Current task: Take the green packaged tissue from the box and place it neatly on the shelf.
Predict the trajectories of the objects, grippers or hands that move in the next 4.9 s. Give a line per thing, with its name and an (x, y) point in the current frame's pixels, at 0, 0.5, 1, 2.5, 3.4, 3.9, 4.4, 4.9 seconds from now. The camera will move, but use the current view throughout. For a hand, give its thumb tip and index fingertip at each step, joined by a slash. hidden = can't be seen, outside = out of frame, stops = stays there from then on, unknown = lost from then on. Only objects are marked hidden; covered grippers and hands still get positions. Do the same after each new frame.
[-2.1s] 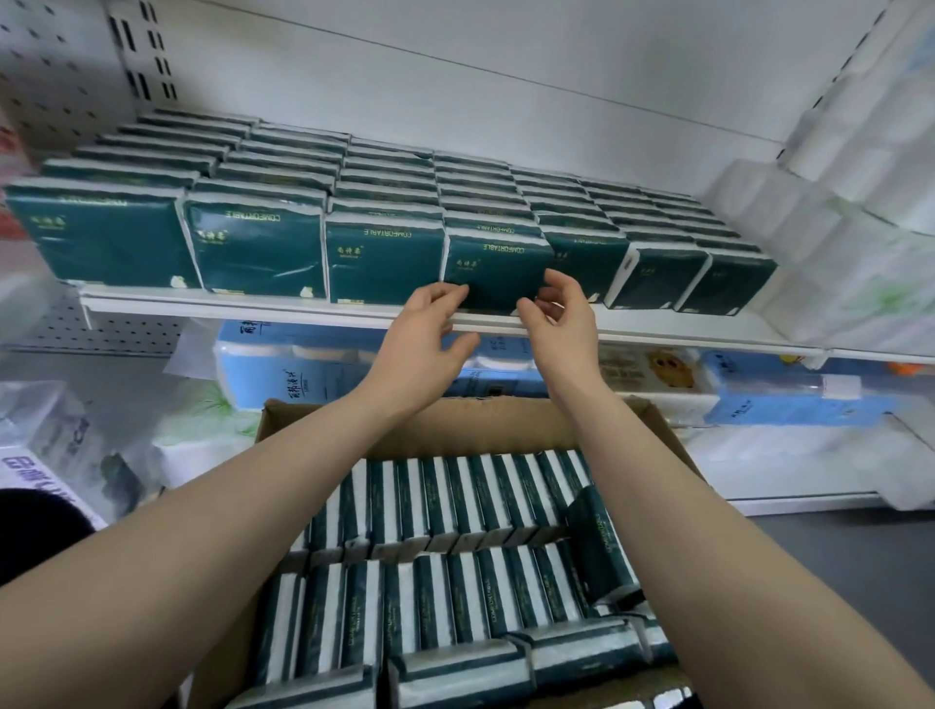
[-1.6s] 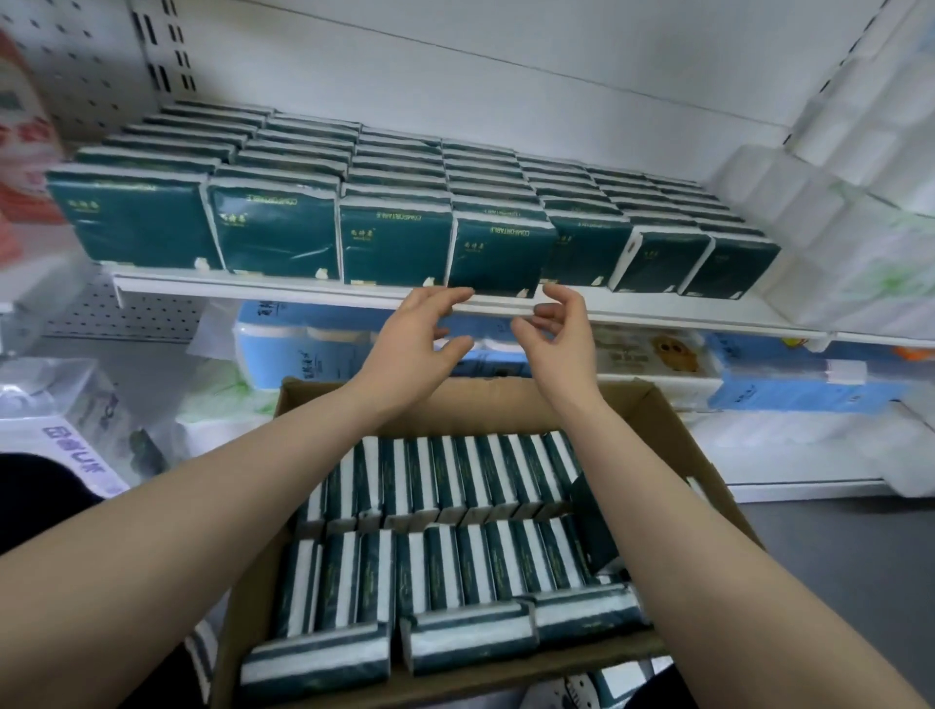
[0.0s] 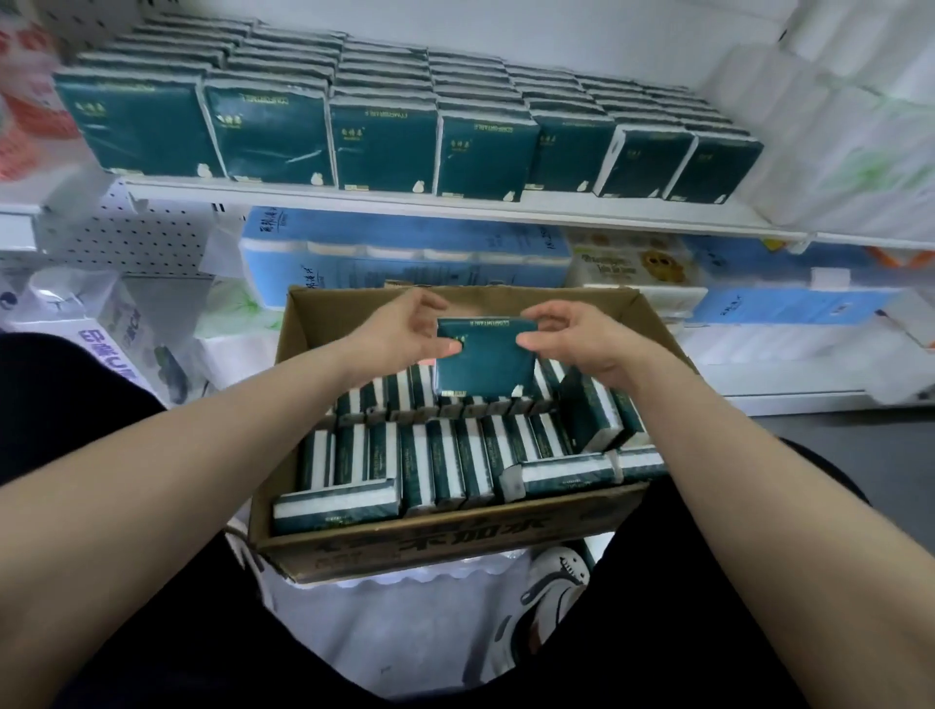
green tissue pack: (485, 357) (578, 217) (596, 178) (573, 163) stops
green tissue pack: (336, 504) (336, 504) (336, 504) (336, 504) (336, 504) (406, 432) (467, 350) (600, 221)
left hand: (461, 346)/(452, 307) (546, 204)/(526, 182) (560, 198)/(554, 149) (503, 256)/(509, 216) (378, 434)/(388, 434) (395, 432)/(394, 395) (434, 337)/(414, 313) (563, 212)/(543, 199)
right hand: (515, 343)/(518, 319) (611, 200)/(621, 198) (630, 178)/(643, 158) (551, 256)/(550, 227) (367, 495)/(360, 476) (446, 406)/(438, 414) (504, 336)/(506, 325) (633, 206)/(635, 206)

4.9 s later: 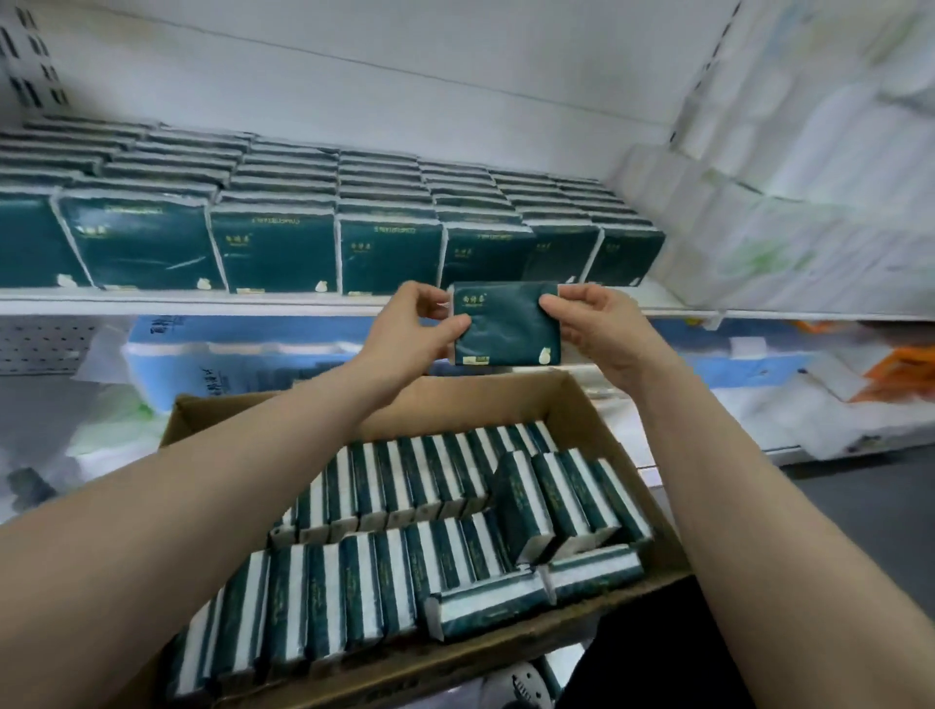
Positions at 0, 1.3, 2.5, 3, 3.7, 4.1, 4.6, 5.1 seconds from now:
green tissue pack: (505, 323) (569, 263) stops
green tissue pack: (522, 506) (522, 506) (522, 503) (517, 479) (569, 353) (654, 281) (651, 275) (636, 268)
left hand: (467, 314)/(448, 299) (557, 311)/(535, 256) (503, 485)/(510, 440) (493, 475)/(497, 438) (534, 358)/(523, 332) (625, 306)/(618, 259) (640, 315)/(621, 265) (628, 325)/(615, 280)
right hand: (540, 304)/(544, 301) (594, 282)/(604, 260) (519, 489)/(547, 498) (525, 468)/(533, 475) (609, 348)/(617, 343) (676, 279)/(685, 269) (669, 283)/(679, 261) (645, 298)/(648, 275)

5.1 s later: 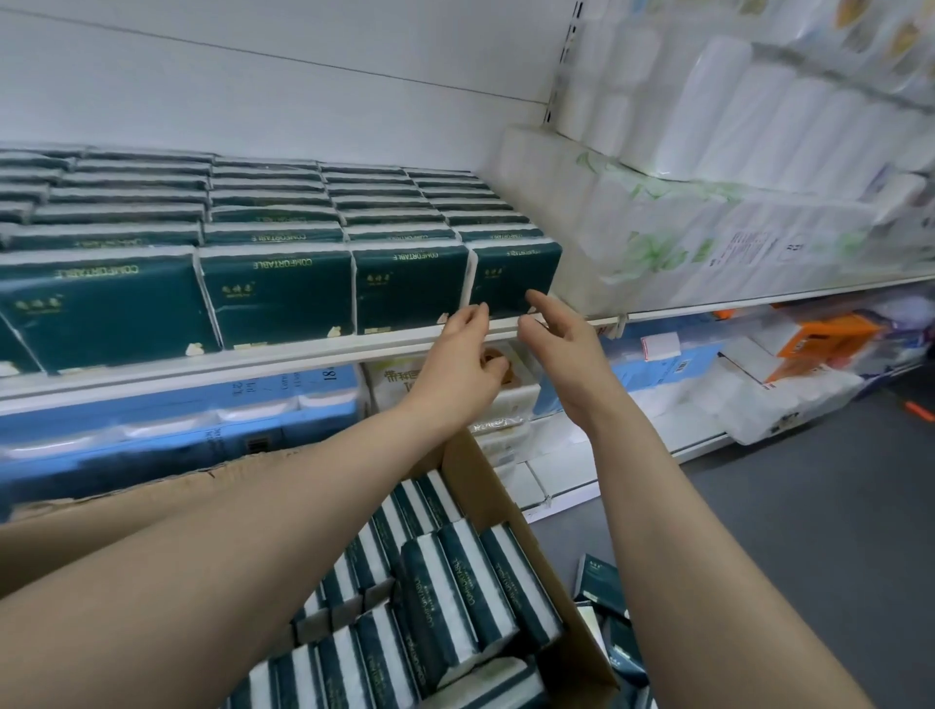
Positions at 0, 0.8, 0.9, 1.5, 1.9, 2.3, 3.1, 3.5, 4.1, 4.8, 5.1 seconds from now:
green tissue pack: (437, 607) (437, 607) (437, 607) (414, 602) (365, 546) (223, 470) outside outside outside outside outside
left hand: (504, 356)/(484, 297) (400, 525)/(413, 465) (392, 560)/(403, 497) (377, 594)/(388, 526) (306, 563)/(317, 507) (114, 499)/(112, 438) outside outside outside outside outside
right hand: (523, 317)/(527, 285) (447, 519)/(450, 489) (430, 561)/(448, 543) (404, 600)/(428, 596) (375, 513)/(384, 490) (263, 473)/(283, 433) outside outside outside outside outside

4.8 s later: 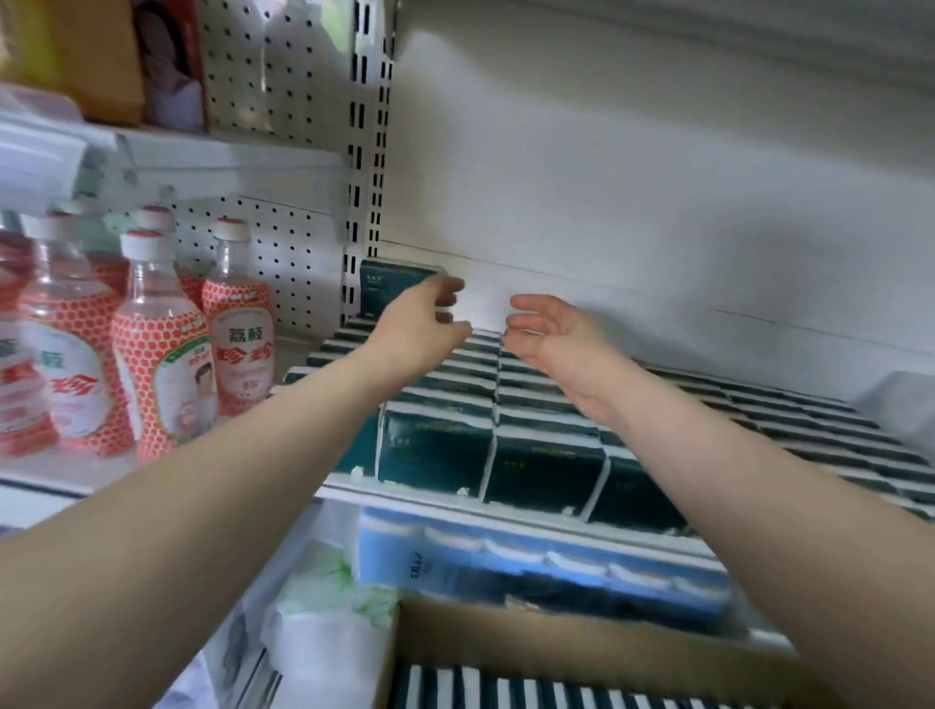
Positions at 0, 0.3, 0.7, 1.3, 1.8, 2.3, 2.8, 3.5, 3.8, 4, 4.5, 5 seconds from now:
green tissue pack: outside outside outside outside outside outside (637, 523) (505, 323) (486, 303) (474, 300) (470, 303) (475, 309)
left hand: (468, 323)/(462, 278) (574, 435)/(586, 390) (769, 702)/(782, 668) outside outside outside/(674, 670) (587, 522)/(583, 486) (464, 330)/(468, 297) (454, 311)/(453, 282) (448, 310)/(449, 289) (450, 314)/(428, 288) (490, 310)/(473, 274)
right hand: (503, 342)/(507, 304) (611, 468)/(607, 416) outside/(793, 683) outside outside outside (710, 538)/(707, 509) (540, 319)/(556, 310) (520, 307)/(531, 286) (506, 300)/(506, 280) (505, 309)/(499, 280) (538, 314)/(533, 282)

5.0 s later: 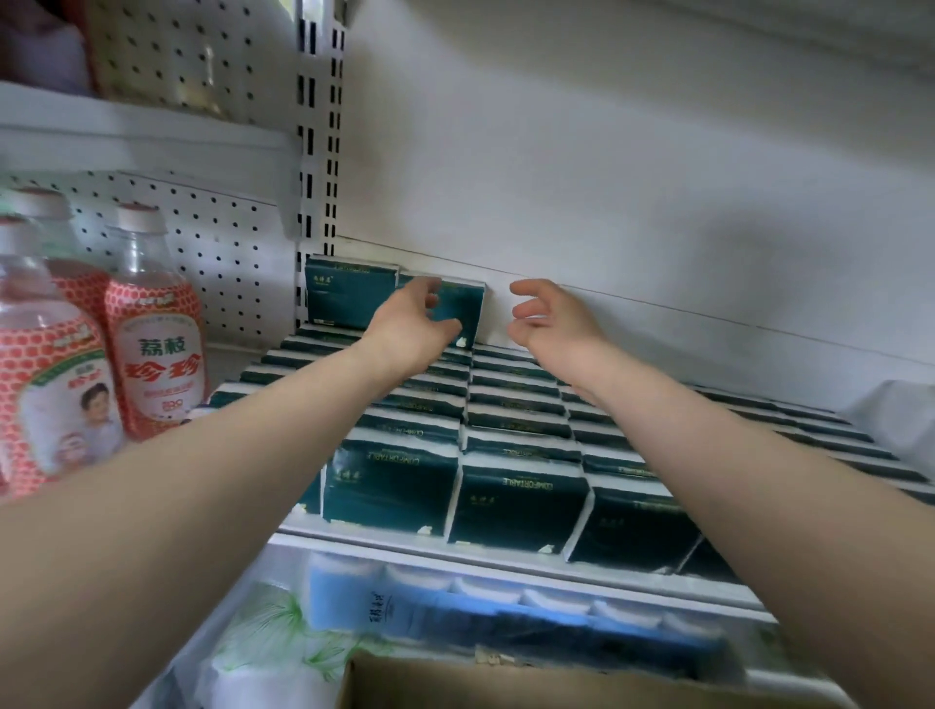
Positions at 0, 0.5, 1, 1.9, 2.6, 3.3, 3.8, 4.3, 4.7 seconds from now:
green tissue pack: outside outside outside outside outside (696, 521) (563, 349) (524, 326) (523, 327)
left hand: (458, 318)/(440, 278) (608, 450)/(606, 390) outside outside outside (616, 516)/(628, 462) (506, 361)/(512, 311) (490, 336)/(497, 317) (501, 344)/(493, 319)
right hand: (513, 323)/(508, 287) (654, 473)/(644, 422) outside outside outside (762, 517)/(761, 478) (604, 341)/(603, 314) (563, 323)/(556, 299) (568, 340)/(555, 299)

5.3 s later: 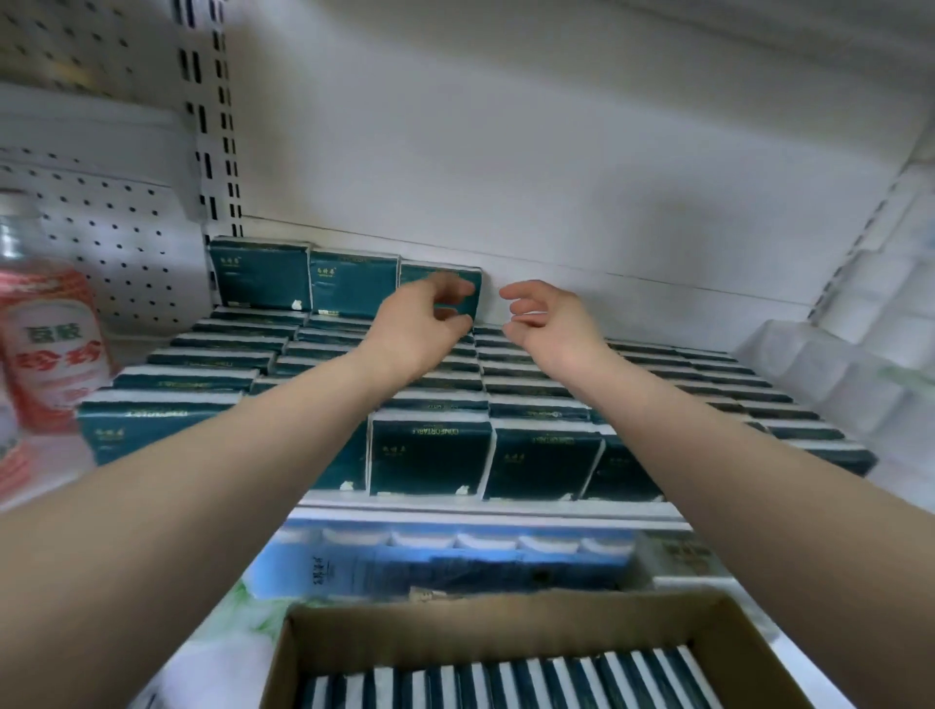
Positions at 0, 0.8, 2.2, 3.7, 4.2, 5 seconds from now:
green tissue pack: outside outside outside (529, 293) (518, 303) (543, 309)
left hand: (466, 314)/(472, 286) outside outside (497, 312)/(497, 278) (496, 327)/(498, 297) (600, 373)/(598, 328)
right hand: (510, 324)/(498, 293) outside outside (559, 285)/(571, 270) (552, 315)/(550, 282) (634, 384)/(632, 342)

